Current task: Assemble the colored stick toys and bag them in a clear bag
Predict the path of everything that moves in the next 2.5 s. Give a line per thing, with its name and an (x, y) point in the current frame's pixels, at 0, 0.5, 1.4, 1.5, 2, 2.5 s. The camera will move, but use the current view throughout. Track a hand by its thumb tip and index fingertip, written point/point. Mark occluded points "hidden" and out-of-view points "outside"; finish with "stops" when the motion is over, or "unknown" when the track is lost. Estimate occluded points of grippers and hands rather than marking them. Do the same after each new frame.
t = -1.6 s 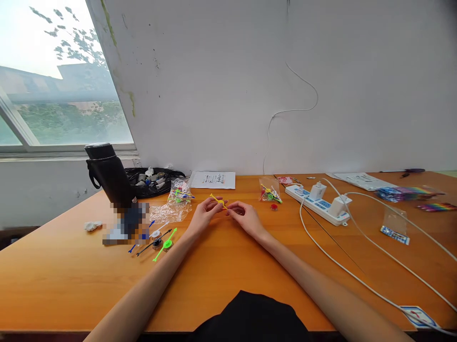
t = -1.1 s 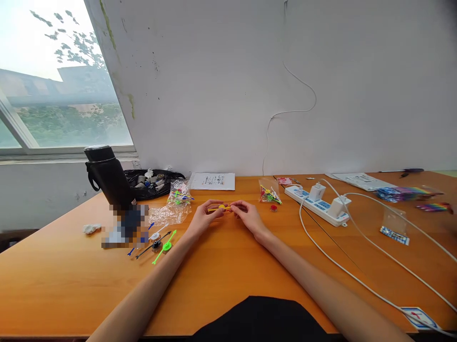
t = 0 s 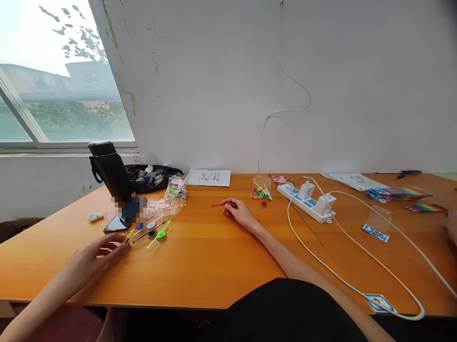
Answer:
red round toy piece: (264, 203) (245, 202) (214, 199) (210, 197) (207, 196) (217, 198)
left hand: (129, 244)/(130, 242) (180, 207)/(182, 212) (216, 200)/(215, 200) (211, 196)/(211, 197) (211, 195)/(210, 195) (217, 201)/(219, 198)
right hand: (225, 204)/(222, 205) (255, 202)/(256, 196) (228, 205)/(225, 202) (228, 208)/(225, 204) (226, 208)/(225, 209) (225, 199)/(225, 197)

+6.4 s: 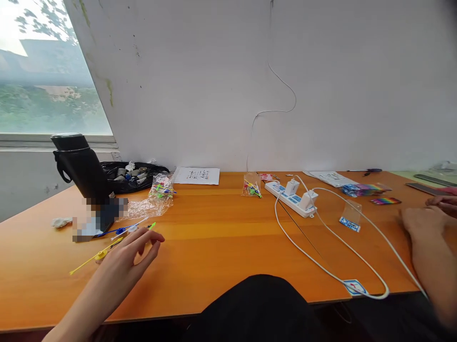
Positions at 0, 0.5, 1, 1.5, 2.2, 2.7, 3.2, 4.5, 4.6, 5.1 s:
clear plastic bag: (143, 207) (143, 207) (143, 207) (143, 207) (143, 207) (143, 207) (143, 207) (210, 194) (210, 194) (210, 200)
left hand: (161, 245)/(162, 243) (197, 225)/(202, 228) (202, 208)/(207, 209) (202, 209)/(205, 210) (187, 209)/(186, 201) (186, 206)/(184, 200) (183, 207)/(182, 202) (201, 208)/(209, 191) (202, 209)/(211, 191) (206, 216)/(209, 189)

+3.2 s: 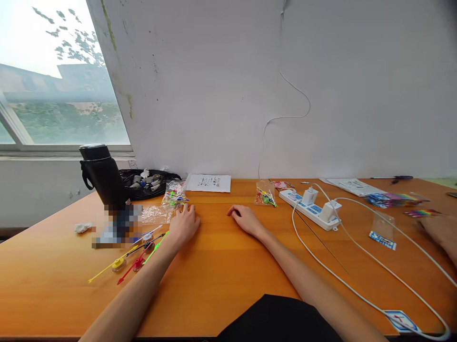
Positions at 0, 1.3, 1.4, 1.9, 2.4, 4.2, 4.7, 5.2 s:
green stick toy: (156, 247) (156, 247) (156, 247) (156, 247) (156, 247) (156, 247) (168, 222) (180, 196)
clear plastic bag: (157, 214) (223, 204) (223, 204) (224, 210) (218, 211) (222, 207) (220, 207) (217, 207)
left hand: (195, 217)/(193, 212) (214, 218)/(222, 201) (215, 220)/(224, 201) (219, 227)/(222, 198) (213, 223)/(216, 197) (210, 218)/(210, 199) unknown
right hand: (234, 212)/(229, 216) (239, 204)/(239, 199) (239, 204)/(240, 198) (236, 203)/(236, 196) (233, 202)/(232, 194) (239, 197)/(234, 193) unknown

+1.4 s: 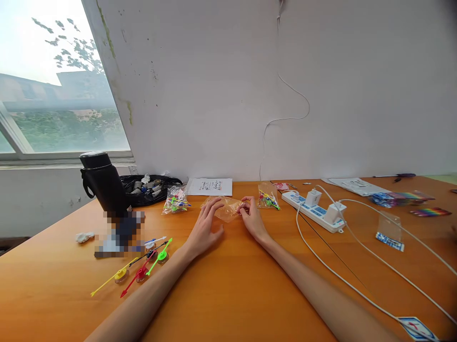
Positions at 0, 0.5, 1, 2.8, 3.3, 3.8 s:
green stick toy: (162, 256) (162, 256) (162, 256) (162, 256) (173, 229) (184, 204)
left hand: (218, 225)/(226, 206) (223, 232)/(225, 203) (216, 228)/(218, 202) (213, 224)/(212, 203) unknown

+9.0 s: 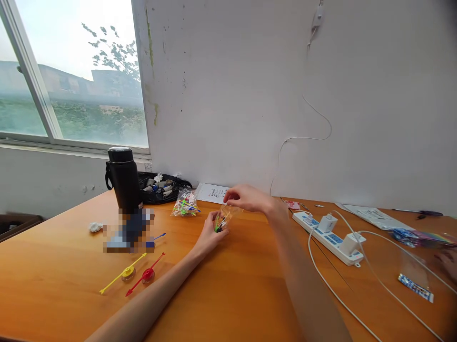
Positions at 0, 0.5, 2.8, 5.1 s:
red plastic stick: (146, 275) (146, 275) (145, 271) (221, 226)
red round toy piece: (149, 275) (149, 275) (148, 272) (221, 228)
blue stick toy: (151, 244) (151, 244) (220, 223) hidden
right hand: (231, 203)/(226, 206) (167, 243)/(163, 242) (165, 265)/(157, 268) (160, 261)/(159, 258)

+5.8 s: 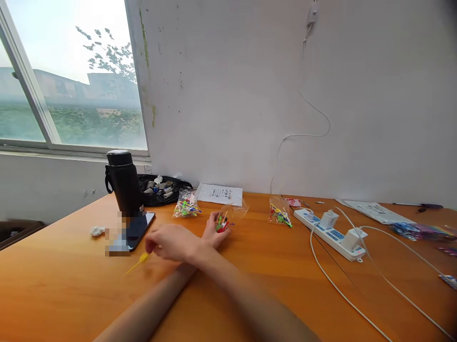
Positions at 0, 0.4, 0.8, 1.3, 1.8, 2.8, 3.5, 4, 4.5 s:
yellow stick toy: (144, 257) (238, 179) (232, 196) (233, 198) (223, 211) (225, 214) (228, 223) (228, 233) (228, 236)
red plastic stick: (223, 225) (223, 224) (223, 224) (223, 224) (222, 225) hidden (235, 233) (236, 242) (237, 245)
red round toy piece: (223, 227) (223, 226) (223, 226) (223, 226) (222, 227) hidden (234, 232) (234, 242) (236, 242)
green stick toy: (219, 226) (219, 225) (219, 225) (218, 226) (217, 226) hidden (228, 244) (224, 253) (224, 256)
black stick toy: hidden hidden hidden hidden hidden hidden (230, 237) (225, 246) (227, 248)
clear plastic bag: (229, 215) (228, 214) (228, 213) (227, 215) (224, 217) (224, 219) (228, 230) (227, 239) (227, 242)
right hand: (157, 247)/(151, 253) (244, 175)/(239, 175) (237, 188)/(232, 186) (237, 190)/(231, 190) (227, 203)/(223, 201) (232, 205)/(231, 206) (240, 203)/(234, 205) (240, 202)/(241, 208) (242, 218)/(242, 218)

